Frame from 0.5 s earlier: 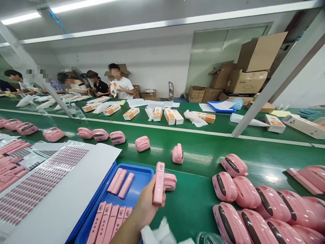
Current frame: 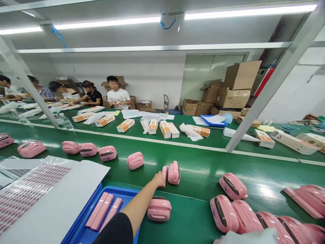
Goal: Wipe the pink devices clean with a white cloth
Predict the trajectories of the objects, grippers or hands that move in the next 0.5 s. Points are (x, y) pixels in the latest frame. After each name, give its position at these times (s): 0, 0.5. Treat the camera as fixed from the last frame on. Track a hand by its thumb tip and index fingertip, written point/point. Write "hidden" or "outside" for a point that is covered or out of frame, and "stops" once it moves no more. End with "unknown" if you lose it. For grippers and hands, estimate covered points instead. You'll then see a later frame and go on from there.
left hand: (164, 173)/(164, 173) outside/(195, 192)

